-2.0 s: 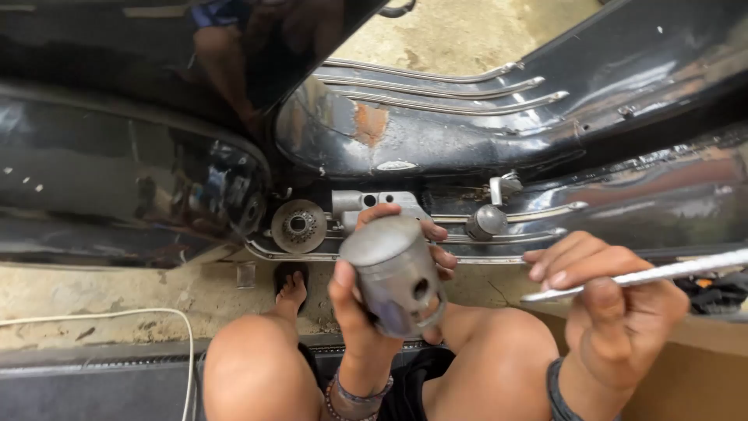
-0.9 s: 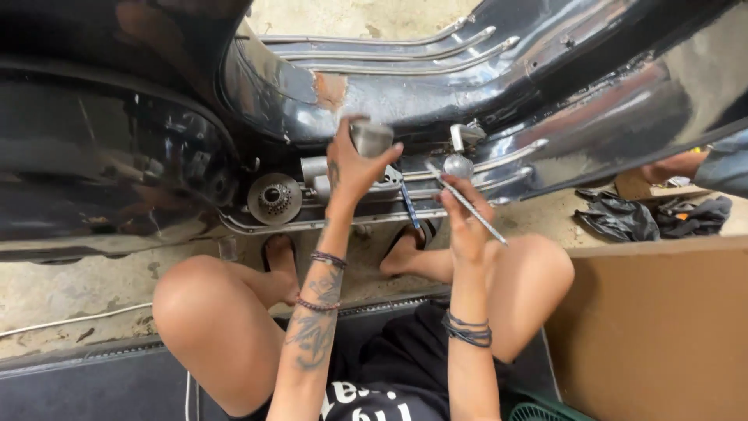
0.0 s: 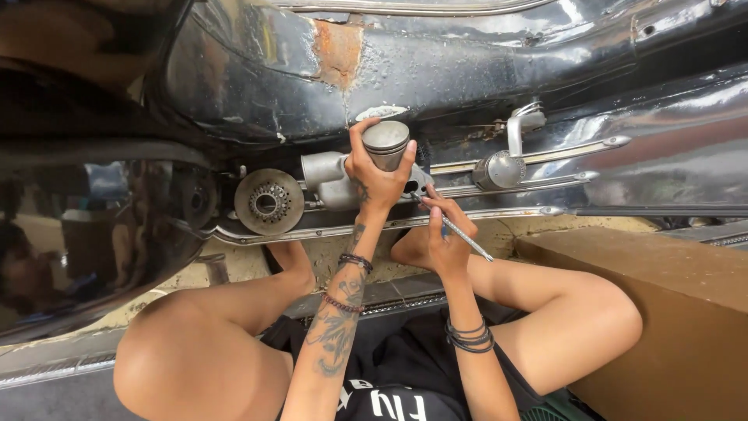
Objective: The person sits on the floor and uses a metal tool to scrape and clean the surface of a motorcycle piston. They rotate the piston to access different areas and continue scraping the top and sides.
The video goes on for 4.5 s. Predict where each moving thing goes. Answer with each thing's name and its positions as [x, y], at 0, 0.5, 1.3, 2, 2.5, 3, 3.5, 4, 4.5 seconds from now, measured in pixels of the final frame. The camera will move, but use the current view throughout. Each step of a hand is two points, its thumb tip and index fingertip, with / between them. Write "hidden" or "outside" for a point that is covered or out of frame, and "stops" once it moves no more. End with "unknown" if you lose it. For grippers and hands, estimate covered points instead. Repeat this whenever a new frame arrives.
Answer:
silver metal piston: [386, 145] [386, 146] [386, 147] [385, 145] [469, 182] [465, 332] [494, 349] [493, 337] [491, 343]
long flat-tipped metal scraping tool: [456, 229] [458, 224] [491, 214] [509, 214] outside outside outside [719, 390] outside
left hand: [413, 143]/[376, 120] [415, 146]/[377, 122] [414, 144]/[376, 121] [414, 145]/[377, 121] [456, 177]/[476, 109] [438, 347]/[508, 219] [513, 400]/[519, 246] [503, 377]/[524, 238] [491, 381]/[510, 247]
right hand: [434, 205]/[420, 203] [432, 202]/[423, 200] [471, 195]/[453, 202] [495, 190]/[477, 179] outside outside/[639, 348] outside/[642, 394] [606, 370]/[619, 346] outside/[632, 415]

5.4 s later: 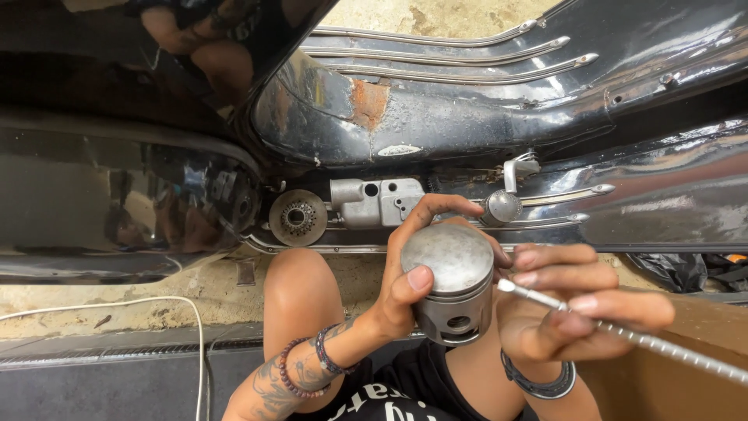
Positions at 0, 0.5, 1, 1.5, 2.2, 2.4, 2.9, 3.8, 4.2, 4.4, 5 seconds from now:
silver metal piston: [449, 281] [448, 292] [448, 261] [464, 271] [464, 260] [459, 265] [461, 270] [453, 260] [457, 266] [457, 264] [456, 271]
long flat-tipped metal scraping tool: [623, 332] [614, 333] [631, 327] [620, 350] [619, 347] [625, 352] [636, 358] [617, 361] [628, 356] [617, 361] [619, 365]
left hand: [431, 275]/[476, 213] [412, 290]/[485, 216] [390, 245]/[476, 211] [449, 301]/[487, 214] [434, 254]/[501, 217] [455, 294]/[495, 224] [459, 301]/[494, 223] [466, 304]/[467, 214] [466, 309]/[478, 221] [466, 307]/[475, 218] [459, 311]/[477, 225]
right hand: [583, 321]/[592, 304] [573, 322]/[570, 297] [578, 303]/[556, 281] [576, 342]/[556, 318] [562, 333]/[548, 303] [575, 340]/[560, 308] [587, 336]/[570, 313] [562, 347]/[540, 321] [582, 349]/[554, 320] [570, 352]/[541, 329] [569, 354]/[550, 334]

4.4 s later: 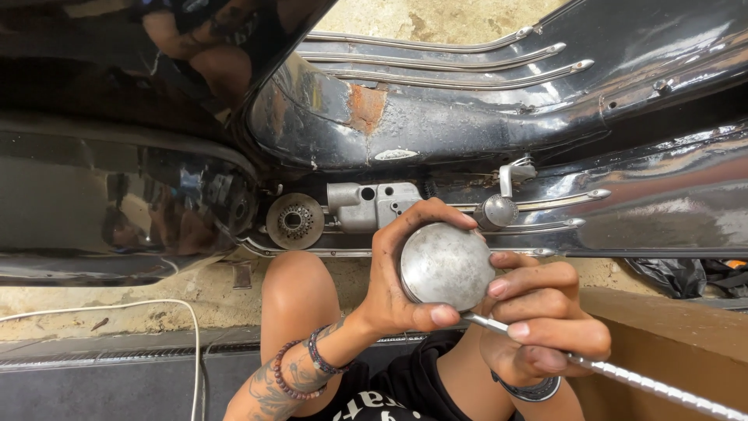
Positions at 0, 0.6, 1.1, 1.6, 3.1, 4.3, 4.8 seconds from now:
silver metal piston: [445, 270] [444, 276] [443, 278] [448, 283] [449, 265] [442, 266] [440, 251]
long flat-tipped metal scraping tool: [602, 367] [604, 371] [592, 374] [593, 372] [594, 354] [588, 367] [579, 355]
left hand: [453, 312]/[464, 225] [445, 316]/[466, 232] [441, 316]/[461, 228] [441, 319]/[462, 227] [438, 308]/[458, 194] [444, 321]/[461, 217] [416, 268]/[436, 185]
right hand: [556, 358]/[529, 335] [555, 360]/[538, 340] [559, 371]/[537, 343] [567, 371]/[550, 345] [563, 347]/[538, 320] [535, 346]/[512, 331] [530, 341]/[506, 312]

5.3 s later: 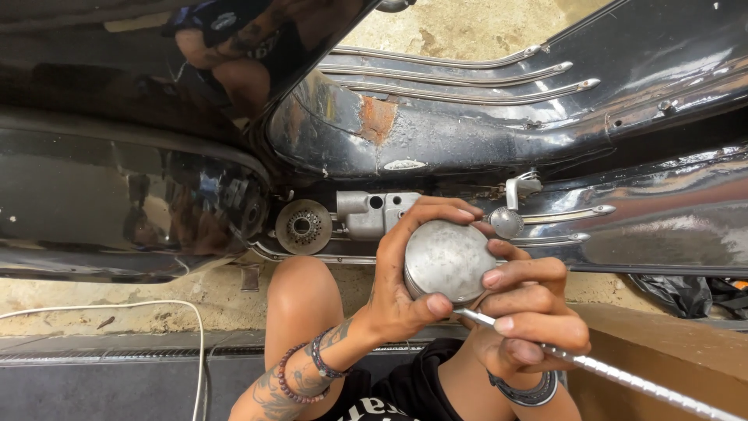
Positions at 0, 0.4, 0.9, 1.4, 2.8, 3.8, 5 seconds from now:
silver metal piston: [449, 264] [450, 261] [444, 265] [427, 263] [450, 284] [464, 282] [458, 295]
long flat-tipped metal scraping tool: [593, 365] [602, 347] [598, 354] [565, 353] [570, 366] [577, 368] [545, 378]
left hand: [443, 303]/[467, 222] [426, 283]/[444, 196] [453, 315]/[459, 217] [393, 267]/[435, 214] [417, 284]/[453, 233] [444, 305]/[455, 224] [422, 308]/[453, 238]
right hand: [537, 351]/[513, 327] [551, 340]/[523, 318] [542, 337]/[518, 325] [523, 342]/[498, 321] [553, 369]/[523, 339] [583, 383]/[550, 341] [567, 409]/[537, 363]

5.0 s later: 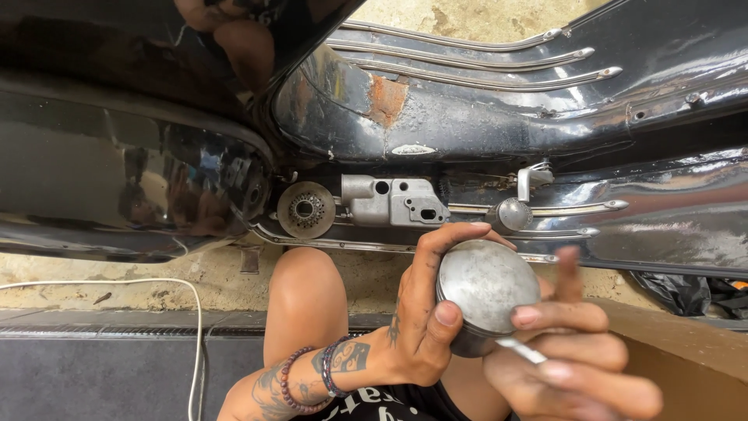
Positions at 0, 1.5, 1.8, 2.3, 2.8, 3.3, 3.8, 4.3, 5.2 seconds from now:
silver metal piston: [486, 294] [480, 292] [489, 300] [488, 304] [479, 295] [487, 304] [505, 288] [493, 291] [485, 290]
long flat-tipped metal scraping tool: [573, 384] [646, 328] [666, 337] [673, 366] [659, 354] [669, 361] [654, 388] [614, 388] [621, 383]
left hand: [450, 308]/[479, 231] [484, 327]/[497, 233] [501, 348]/[507, 250] [501, 355]/[501, 253] [507, 359]/[501, 220] [500, 366]/[507, 216] [493, 338]/[499, 211] [472, 324]/[506, 222] [459, 318]/[494, 222]
right hand: [597, 418]/[564, 368] [630, 339]/[570, 320] [654, 343]/[592, 322] [653, 371]/[593, 340] [639, 350]/[589, 316] [651, 365]/[601, 329] [651, 405]/[608, 351] [633, 419]/[590, 365] [631, 405]/[582, 354]

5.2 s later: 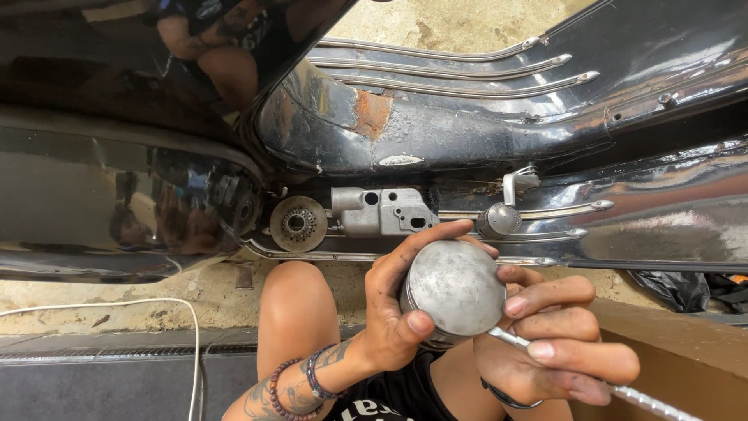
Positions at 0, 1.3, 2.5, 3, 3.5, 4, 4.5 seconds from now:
silver metal piston: [453, 292] [450, 302] [435, 288] [435, 304] [431, 310] [432, 302] [424, 295]
long flat-tipped metal scraping tool: [590, 378] [622, 346] [640, 272] [588, 361] [551, 370] [568, 371] [542, 361]
left hand: [424, 320]/[464, 227] [440, 345]/[463, 253] [403, 301]/[473, 246] [406, 292]/[470, 253] [400, 316]/[470, 259] [418, 332]/[463, 255] [423, 335]/[454, 252]
right hand: [600, 398]/[554, 350] [610, 352]/[564, 319] [640, 276]/[578, 276] [566, 365]/[533, 330] [539, 385]/[512, 347] [554, 378]/[524, 344] [533, 372]/[515, 332]

